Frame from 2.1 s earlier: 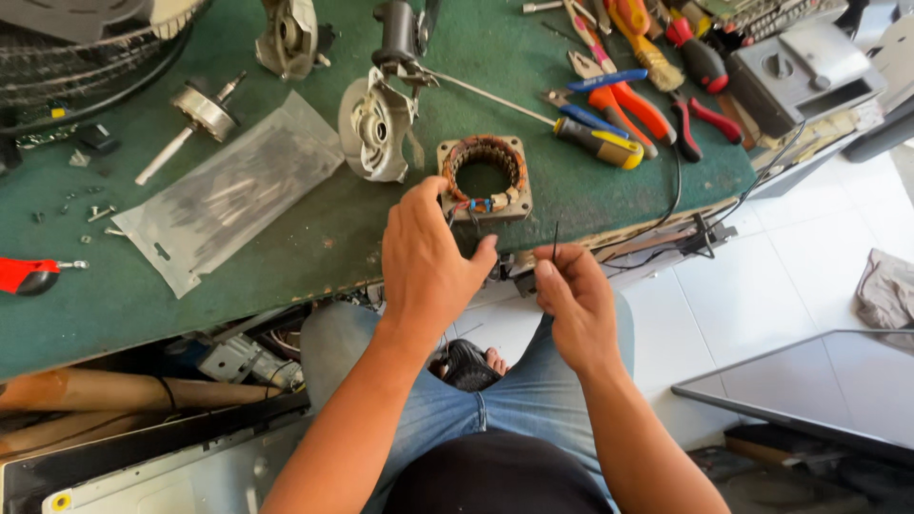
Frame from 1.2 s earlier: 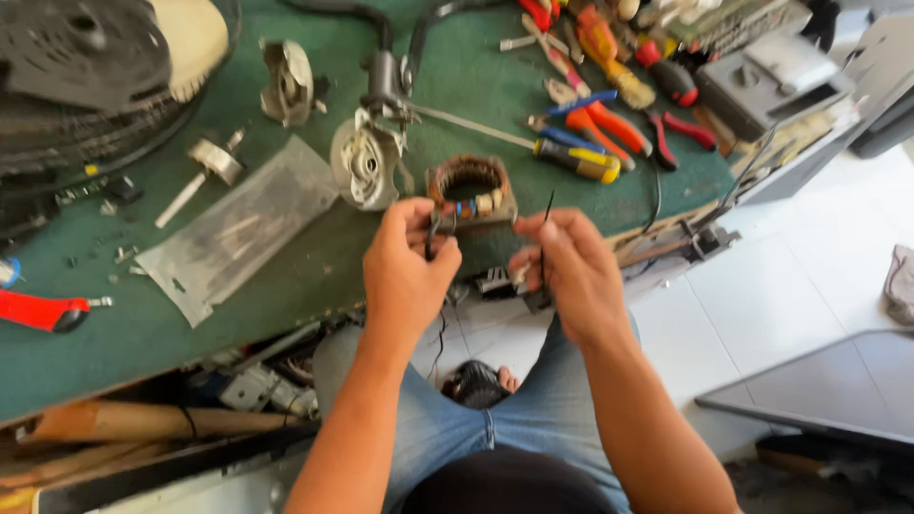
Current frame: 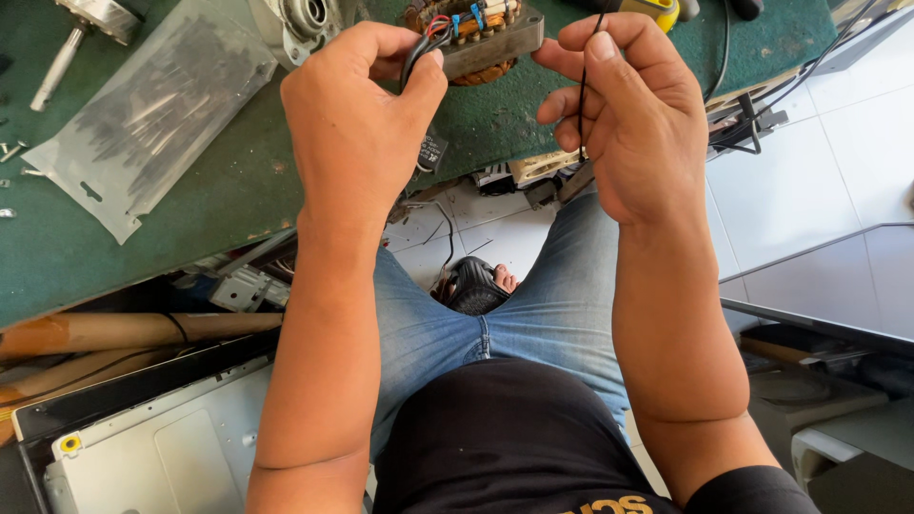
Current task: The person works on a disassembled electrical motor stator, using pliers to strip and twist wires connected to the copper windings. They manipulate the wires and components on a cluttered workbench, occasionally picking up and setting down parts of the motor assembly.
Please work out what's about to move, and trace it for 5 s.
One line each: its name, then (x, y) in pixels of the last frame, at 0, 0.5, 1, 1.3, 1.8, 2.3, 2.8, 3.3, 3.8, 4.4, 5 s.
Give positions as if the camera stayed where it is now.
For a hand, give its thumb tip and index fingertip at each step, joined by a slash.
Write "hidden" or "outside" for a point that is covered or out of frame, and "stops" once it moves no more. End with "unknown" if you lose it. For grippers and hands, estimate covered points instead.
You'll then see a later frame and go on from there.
motor stator with copper windings: (478, 34) (469, 54) (474, 53) (477, 52) (474, 53) (480, 44) (483, 54) (472, 41) (465, 34) (464, 30) (454, 30)
black zip tie: (584, 89) (580, 103) (547, 219) (524, 212) (523, 220) (495, 189) (505, 172) (505, 156) (498, 112) (496, 102) (482, 87)
left hand: (429, 57)/(427, 56) (446, 119)/(443, 113) (463, 153)/(441, 121) (461, 149)/(438, 123) (457, 147)/(435, 121) (439, 43)/(436, 20) (464, 41)/outside (475, 65)/(491, 40) (475, 69)/(501, 65) (476, 69)/(499, 67) (475, 75)/(480, 51)
right hand: (595, 44)/(577, 44) (589, 87)/(565, 92) (527, 192)/(528, 172) (514, 179)/(512, 182) (501, 159)/(502, 163) (484, 125)/(500, 130) (497, 133)/(509, 128) (509, 145)/(498, 128) (504, 125)/(514, 105) (496, 115)/(510, 99) (476, 99)/(484, 77)

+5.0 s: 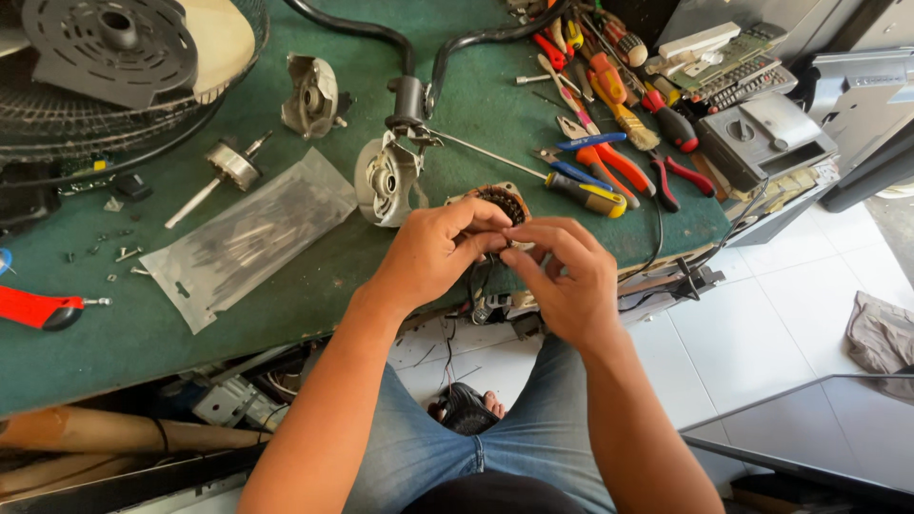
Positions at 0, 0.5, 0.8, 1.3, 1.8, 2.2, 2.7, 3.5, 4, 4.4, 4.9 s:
black zip tie: (508, 243) (505, 235) (507, 235) (497, 242) (503, 241) (504, 246) (521, 276) (500, 245) hidden hidden hidden
blue-handled flush cutters: (577, 154) (577, 154) (577, 154) (577, 154) (577, 154) (577, 154) (577, 154) (577, 154) (577, 154) (574, 155) (562, 270)
left hand: (505, 236)/(509, 223) (506, 230)/(512, 226) (507, 233)/(509, 235) (506, 236)/(503, 239) (502, 245)/(501, 245) (499, 253)/(491, 239) (489, 250)/(482, 245) (496, 243)/(497, 242) (503, 247)/(508, 247) (508, 237)/(510, 237) (515, 227)/(523, 227)
right hand: (503, 249)/(510, 237) (508, 226)/(510, 223) (512, 220)/(516, 222) (513, 257)/(525, 207) (508, 235)/(511, 232) (511, 252)/(508, 234) (501, 267)/(500, 270) (506, 233)/(502, 233) (537, 200)/(544, 180) (583, 150)/(583, 136) (545, 277)/(550, 213)

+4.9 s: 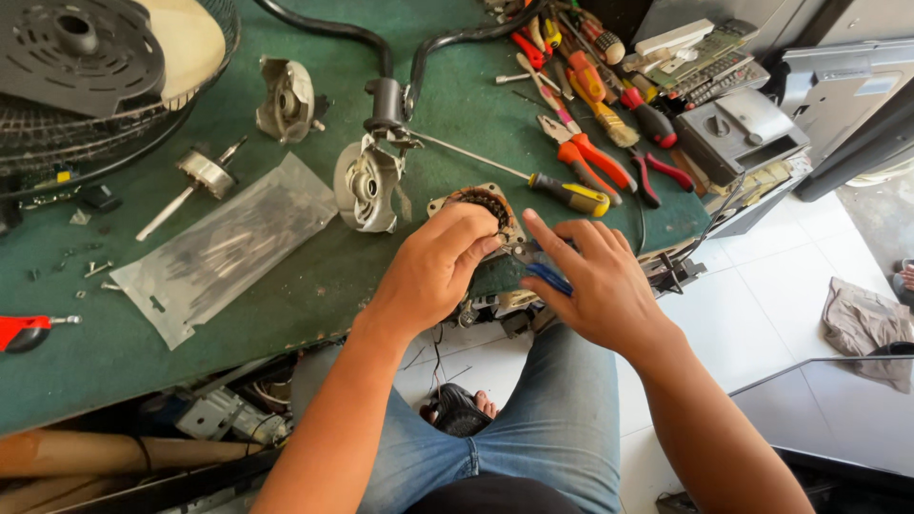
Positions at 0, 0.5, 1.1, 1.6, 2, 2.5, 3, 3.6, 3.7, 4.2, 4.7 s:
blue-handled flush cutters: (543, 270) (531, 269) (526, 270) (524, 269) (521, 272) (572, 238) (553, 139) (557, 148) stops
left hand: (493, 230)/(502, 229) (488, 218)/(499, 218) (492, 221)/(503, 224) (491, 218)/(498, 223) (493, 218)/(500, 223) (466, 220)/(470, 220) (477, 387)/(483, 384) (188, 340)/(195, 317) (154, 350)/(158, 326) (185, 318)/(178, 303) (500, 301)/(459, 242)
right hand: (527, 278)/(529, 213) (520, 278)/(525, 240) (520, 275)/(519, 252) (518, 278)/(520, 247) (513, 279)/(520, 251) (548, 253)/(565, 213) (542, 154)/(558, 118) (542, 179)/(546, 180) (540, 179)/(547, 181) (534, 228)/(537, 187) (508, 271)/(508, 154)

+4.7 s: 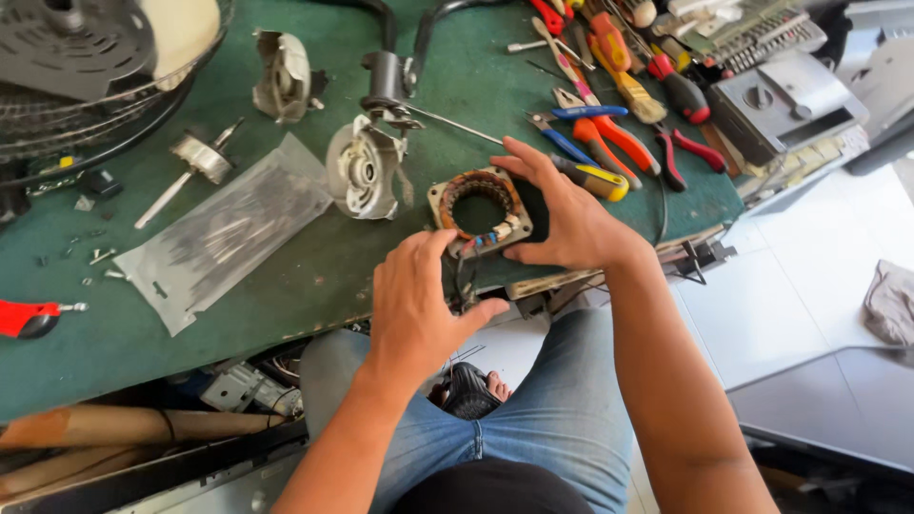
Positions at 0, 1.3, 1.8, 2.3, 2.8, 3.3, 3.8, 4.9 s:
left hand: (495, 297)/(450, 236) (459, 273)/(440, 245) (453, 239)/(442, 220) (455, 238)/(444, 220) (460, 246)/(452, 228) (459, 262)/(456, 249) (457, 275)/(443, 250) (169, 317)/(177, 309)
right hand: (506, 265)/(506, 139) (506, 262)/(520, 167) (512, 228)/(524, 168) (513, 233)/(525, 170) (519, 244)/(539, 173) (513, 252)/(543, 180) (501, 262)/(520, 179) (514, 261)/(510, 176)

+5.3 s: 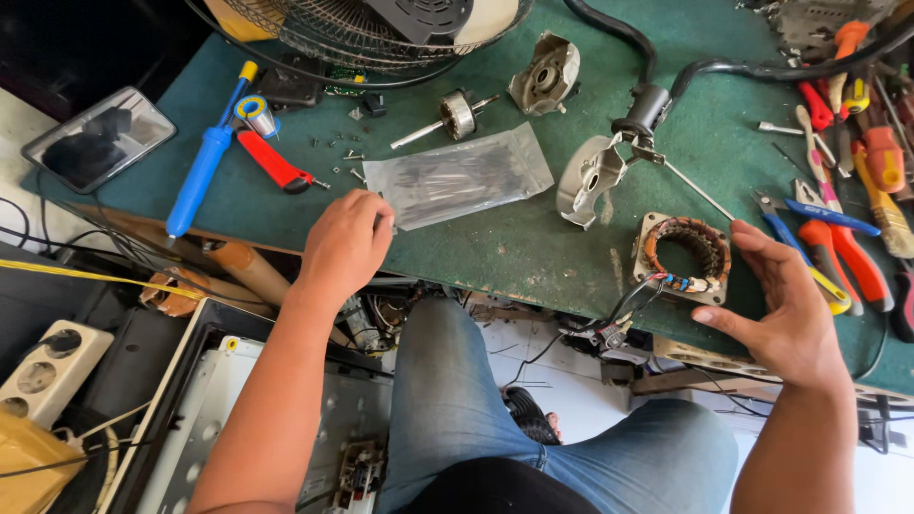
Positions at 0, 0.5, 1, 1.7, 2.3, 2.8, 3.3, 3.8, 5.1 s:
translucent plastic bag of zip ties: (457, 176) (454, 168) (422, 182) (500, 182) (488, 200) (474, 213) (458, 207) (461, 218) (461, 218)
black zip tie: hidden hidden hidden hidden hidden (184, 273) (271, 264) hidden (694, 373)
left hand: (387, 224)/(385, 224) (379, 214)/(375, 215) (368, 235)/(384, 235) (356, 258)/(376, 246) (363, 253)/(371, 249) (146, 274)/(164, 276) (258, 274)/(264, 270) (526, 347)/(523, 350) (717, 263)/(725, 254)
right hand: (702, 318)/(740, 242) (709, 319)/(742, 249) (573, 309)/(547, 287) (509, 245)/(522, 219) (494, 260)/(507, 237) (481, 259)/(493, 255) (464, 240)/(441, 229) (550, 400)/(542, 392) (702, 319)/(688, 326)

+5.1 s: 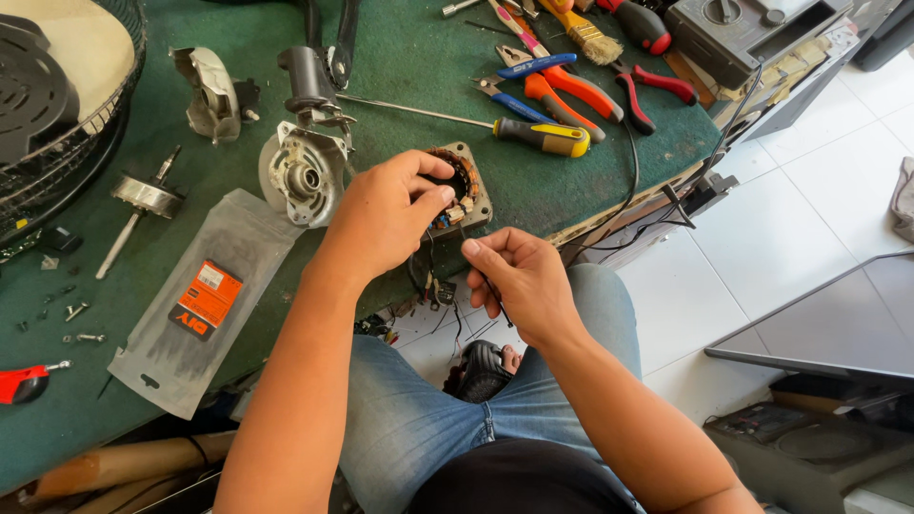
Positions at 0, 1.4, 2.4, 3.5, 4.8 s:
black zip tie: (494, 294) (464, 213) (452, 199) (458, 210) (443, 212)
left hand: (437, 193)/(445, 175) (451, 190)/(450, 165) (454, 192)/(436, 150) (453, 203)/(446, 176) (452, 220)/(433, 199)
right hand: (467, 246)/(467, 256) (464, 216)/(471, 201) (464, 193)/(456, 191) (457, 220)/(458, 190) (442, 207)/(447, 204)

